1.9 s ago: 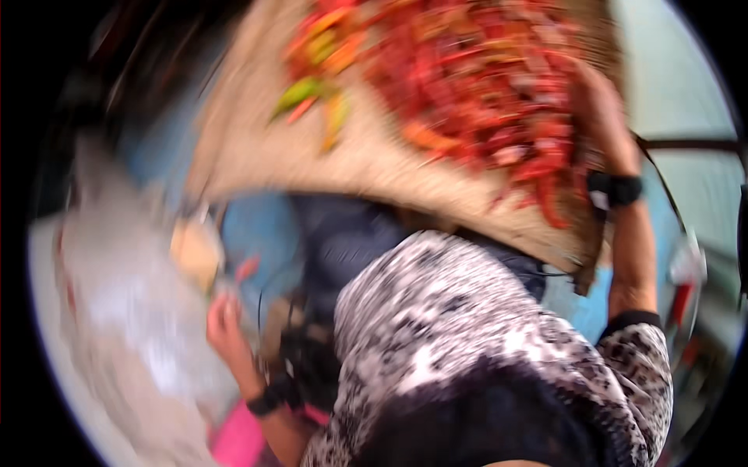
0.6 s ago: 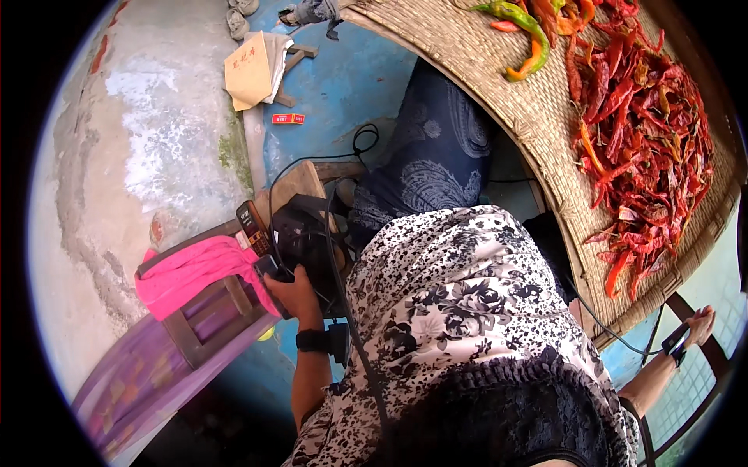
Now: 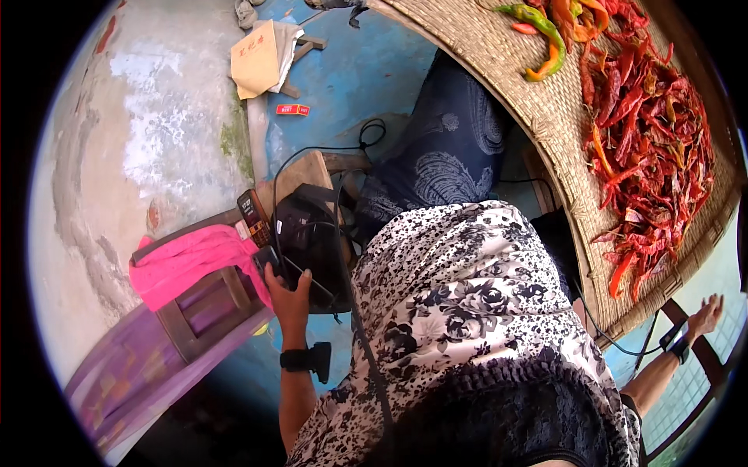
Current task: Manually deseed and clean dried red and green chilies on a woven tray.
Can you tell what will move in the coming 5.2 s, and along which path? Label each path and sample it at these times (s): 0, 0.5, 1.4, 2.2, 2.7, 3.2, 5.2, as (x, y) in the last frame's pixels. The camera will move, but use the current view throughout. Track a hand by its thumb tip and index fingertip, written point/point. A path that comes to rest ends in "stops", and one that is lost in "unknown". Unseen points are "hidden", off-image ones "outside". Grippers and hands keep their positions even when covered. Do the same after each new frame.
black smartphone: (306, 281) (327, 282) (334, 281) (329, 283) (327, 283) (326, 279) hidden
left hand: (305, 268)/(269, 262) (322, 274)/(287, 264) (324, 273)/(298, 263) (343, 275)/(298, 265) (342, 274)/(293, 267) (338, 269)/(289, 264) (313, 267)/(278, 252)
right hand: (714, 301)/(720, 298) (740, 243)/(744, 232) (728, 203)/(735, 192) (703, 200)/(706, 190) (700, 200)/(707, 186) (697, 200)/(704, 184) (677, 188)/(678, 184)

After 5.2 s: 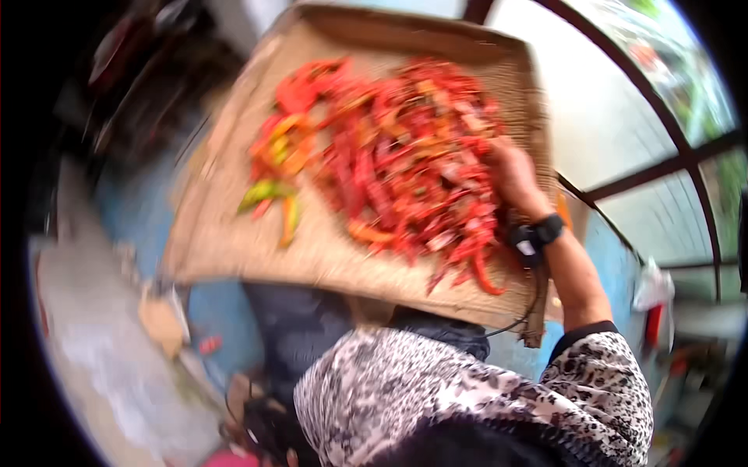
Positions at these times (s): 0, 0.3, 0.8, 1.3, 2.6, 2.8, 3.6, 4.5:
red dried chili: hidden hidden hidden hidden hidden hidden (449, 183) (480, 188)
left hand: (287, 445)/(258, 446) (233, 332)/(215, 312) (496, 146)/(507, 133) (469, 142)/(472, 135) (489, 255)/(512, 241) (479, 228)/(500, 219) (448, 182)/(456, 172) (478, 180)/(474, 179)
right hand: (496, 159)/(493, 156) (508, 159)/(507, 145) (535, 176)/(544, 163) (531, 174)/(533, 168) (583, 224)/(607, 209) (554, 253)/(580, 221) (533, 245)/(539, 239) (494, 216)/(508, 190)

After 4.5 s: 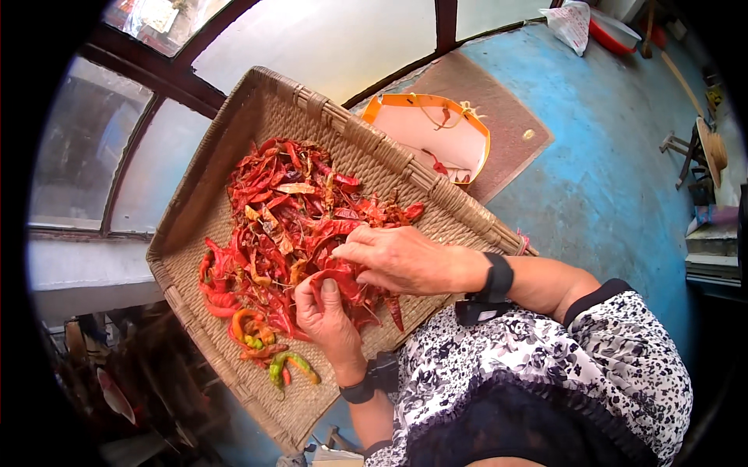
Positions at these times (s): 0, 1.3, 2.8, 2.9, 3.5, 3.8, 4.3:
red dried chili: (333, 280) (439, 122) hidden hidden hidden hidden hidden
broad red dried chili: hidden hidden hidden hidden (358, 252) (375, 260) hidden
left hand: (325, 279)/(324, 278) (358, 263)/(347, 259) (359, 275)/(354, 266) (357, 273)/(351, 262) (339, 264)/(335, 256) (341, 278)/(333, 269) (309, 277)/(312, 263)
right hand: (364, 275)/(347, 254) (427, 146)/(413, 162) (373, 249)/(368, 240) (373, 239)/(369, 230) (364, 255)/(353, 236) (382, 237)/(385, 238) (405, 193)/(405, 172)

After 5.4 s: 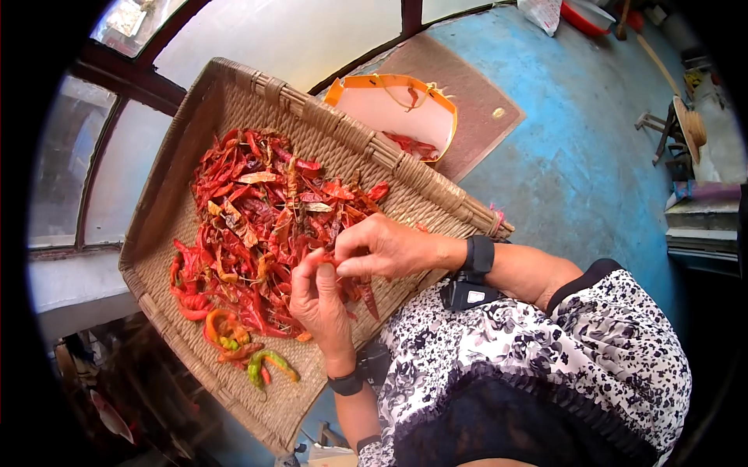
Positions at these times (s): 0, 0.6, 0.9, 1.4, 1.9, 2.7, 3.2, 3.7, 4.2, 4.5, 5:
dark red dried chili: hidden hidden (335, 191) (424, 71) (421, 100) (417, 147) hidden hidden hidden hidden hidden
small orange-red dried chili: (324, 258) (333, 189) hidden hidden hidden hidden hidden hidden hidden hidden hidden
orange dried chili: hidden hidden hidden hidden hidden hidden (301, 267) (404, 123) hidden hidden hidden
left hand: (327, 263)/(325, 254) (323, 251)/(314, 247) (291, 270)/(275, 257) unknown
right hand: (342, 276)/(344, 267) (356, 195)/(343, 176) (356, 204)/(341, 192) (417, 96)/(410, 87) (404, 168)/(395, 152) (415, 154)/(405, 132) (317, 275)/(294, 255) (400, 127)/(378, 141) (358, 198)/(359, 216) (401, 127)/(377, 140) (366, 206)/(363, 206)

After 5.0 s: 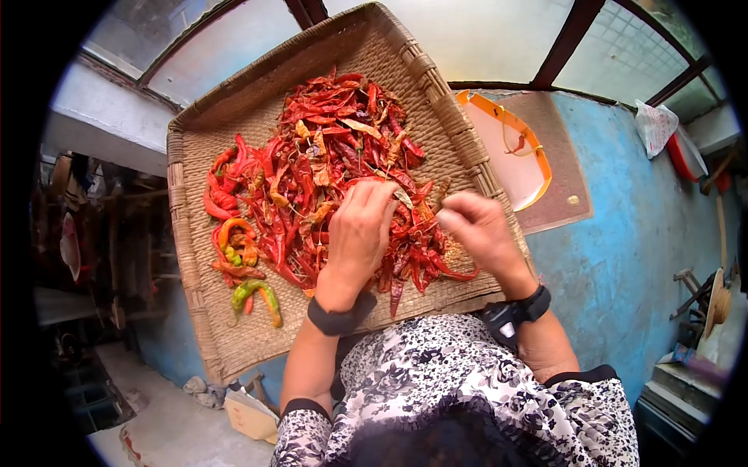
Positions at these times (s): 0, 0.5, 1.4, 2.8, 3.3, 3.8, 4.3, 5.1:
olive-brown dried chili: (402, 196) (402, 196) hidden (331, 206) (408, 207) hidden hidden hidden
slender red dried chili: hidden hidden hidden hidden hidden (374, 169) (482, 181) hidden
left hand: (394, 202)/(397, 186) (382, 201)/(383, 191) (370, 190)/(365, 191) (339, 221)/(339, 214) (406, 226)/(406, 220) (400, 203)/(397, 199) (408, 231)/(404, 214) (401, 246)/(396, 239)
right hand: (445, 211)/(442, 210) (423, 221)/(420, 189) (432, 203)/(418, 200) (460, 187)/(458, 183) (420, 244)/(425, 231) (528, 160)/(498, 159) (477, 188)/(478, 190) (466, 229)/(463, 220)

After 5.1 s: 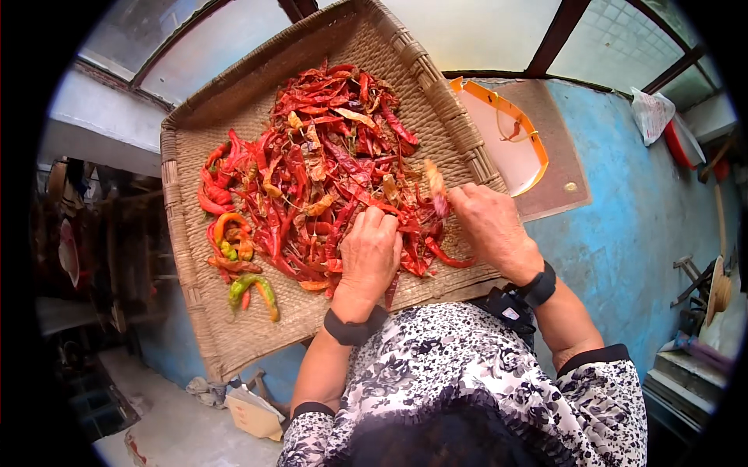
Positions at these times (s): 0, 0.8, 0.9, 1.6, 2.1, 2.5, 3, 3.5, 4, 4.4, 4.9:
curved bright red chili: (450, 259) (450, 259) (450, 259) (450, 259) (450, 259) (450, 259) (450, 259) (447, 239) (444, 223) (449, 199) (500, 161)
thin red dried chili: hidden hidden hidden (424, 221) (515, 155) hidden hidden hidden hidden hidden hidden
flat red dried chili: hidden hidden hidden hidden hidden hidden (375, 213) (420, 213) (497, 173) hidden hidden
left hand: (398, 234)/(393, 226) (366, 221)/(366, 214) (365, 221)/(365, 214) (404, 203)/(405, 198) (416, 215)/(410, 214) (375, 212)/(373, 212) (371, 214)/(366, 200) (412, 211)/(411, 200) (411, 238)/(411, 232) (403, 233)/(399, 231) (410, 220)/(409, 219)
right hand: (464, 215)/(460, 206) (439, 193)/(437, 167) (440, 192)/(436, 166) (433, 231)/(434, 220) (473, 189)/(476, 167) (428, 219)/(427, 202) (452, 195)/(459, 193) (428, 238)/(432, 222) (470, 218)/(472, 197) (458, 227)/(458, 223) (426, 237)/(429, 212)

